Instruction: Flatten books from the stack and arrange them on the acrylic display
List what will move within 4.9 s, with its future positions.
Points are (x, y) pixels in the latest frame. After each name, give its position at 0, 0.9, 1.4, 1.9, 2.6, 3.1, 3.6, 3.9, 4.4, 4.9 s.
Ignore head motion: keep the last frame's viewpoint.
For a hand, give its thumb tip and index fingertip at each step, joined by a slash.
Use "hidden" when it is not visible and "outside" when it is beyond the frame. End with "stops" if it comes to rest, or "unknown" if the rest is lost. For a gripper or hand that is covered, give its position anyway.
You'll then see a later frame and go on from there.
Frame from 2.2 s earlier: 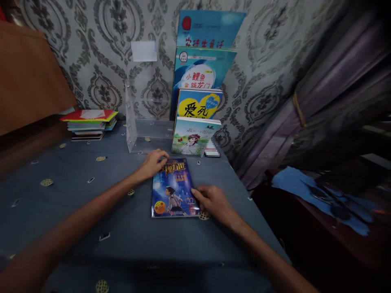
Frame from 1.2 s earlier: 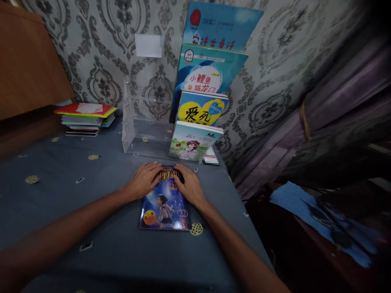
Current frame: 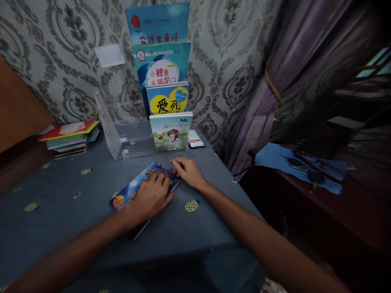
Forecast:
dark blue book with gold title: (147, 194) (145, 193) (145, 187) (146, 179) (144, 179) (144, 179) (147, 180) (144, 181) (150, 184) (157, 177)
left hand: (173, 192)/(167, 185) (171, 189)/(167, 184) (170, 180)/(164, 175) (168, 168)/(162, 166) (150, 207)/(155, 188) (151, 203)/(155, 189) (140, 179)/(138, 168) (134, 170)/(134, 163) (135, 172)/(136, 171) (144, 164)/(146, 162)
right hand: (173, 161)/(168, 166) (172, 166)/(174, 178) (174, 164)/(169, 168) (168, 162)/(163, 158) (156, 182)/(160, 163) (154, 204)/(154, 168) (152, 206)/(154, 169) (151, 205)/(155, 169) (152, 188)/(154, 166) (167, 166)/(172, 169)

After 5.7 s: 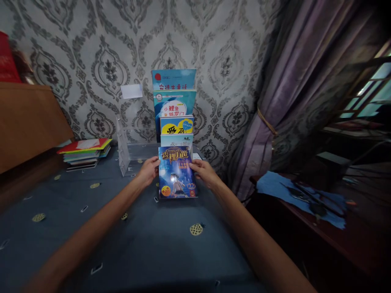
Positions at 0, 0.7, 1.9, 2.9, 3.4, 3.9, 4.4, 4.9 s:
left hand: (164, 161)/(164, 160) (170, 176)/(171, 174) (169, 176)/(171, 173) (169, 175)/(171, 172) (166, 172)/(164, 170) unknown
right hand: (186, 165)/(188, 166) (185, 171)/(182, 174) stops

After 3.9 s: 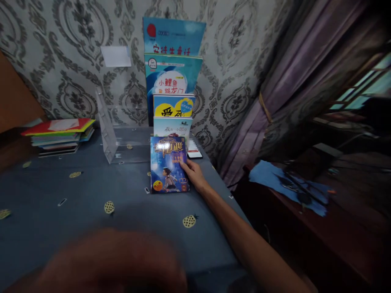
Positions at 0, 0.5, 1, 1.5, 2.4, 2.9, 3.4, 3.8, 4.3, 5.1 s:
dark blue book with gold title: (169, 164) (170, 165) (170, 163) (172, 135) (170, 128) (174, 136) (172, 140) stops
right hand: (179, 161)/(175, 161) (179, 161)/(175, 162) (180, 161)/(176, 162) (184, 136)/(181, 138) (183, 131)/(183, 133) (184, 138)/(184, 138) (182, 141)/(184, 142) (186, 147)/(185, 141) (182, 151)/(186, 138) (182, 151)/(185, 139)

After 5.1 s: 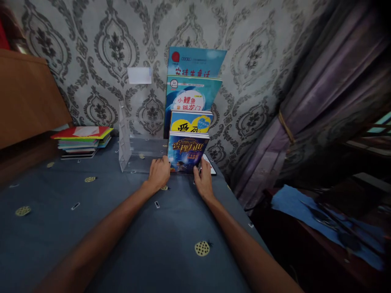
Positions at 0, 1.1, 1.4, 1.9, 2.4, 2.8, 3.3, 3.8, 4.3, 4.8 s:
left hand: (169, 163)/(167, 163) (172, 150)/(169, 136) (172, 150)/(169, 134) (174, 151)/(170, 135) (172, 152)/(170, 136) (174, 152)/(168, 134) (174, 152)/(170, 135) (175, 152)/(169, 135) (171, 140)/(171, 139) (172, 136)/(169, 126)
right hand: (195, 167)/(199, 154) (199, 146)/(200, 136) (201, 146)/(204, 135) (201, 147)/(203, 136) (199, 148)/(203, 137) (199, 149)/(207, 137) (200, 150)/(206, 142) (200, 149)/(207, 142) (204, 142)/(205, 134) (207, 137)/(208, 129)

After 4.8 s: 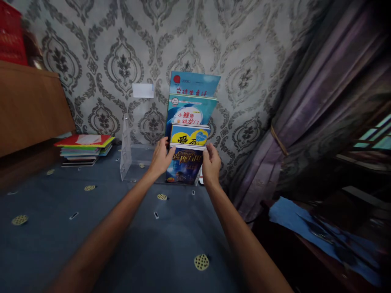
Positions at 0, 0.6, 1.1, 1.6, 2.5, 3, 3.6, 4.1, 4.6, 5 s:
left hand: (173, 147)/(169, 138) (173, 133)/(174, 119) (173, 130)/(176, 123) (168, 126)/(165, 110) (170, 104)/(175, 94) (161, 147)/(164, 139) (153, 195)/(154, 198) (153, 197)/(154, 199) (140, 188)/(141, 191) (123, 172)/(126, 172)
right hand: (205, 149)/(206, 142) (201, 130)/(201, 123) (202, 131)/(200, 125) (203, 130)/(203, 122) (201, 107)/(200, 97) (178, 164)/(169, 166) (153, 209)/(147, 212) (152, 210)/(144, 211) stops

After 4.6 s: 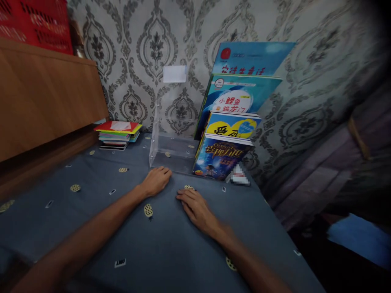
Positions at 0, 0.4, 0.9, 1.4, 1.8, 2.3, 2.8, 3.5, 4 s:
left hand: (169, 177)/(169, 179) (154, 160)/(157, 160) (132, 142)/(131, 138) (134, 141)/(132, 137) (132, 144)/(131, 138) (129, 142)/(131, 134) (137, 137)/(135, 133) (133, 136)/(130, 133) (130, 136)/(126, 130)

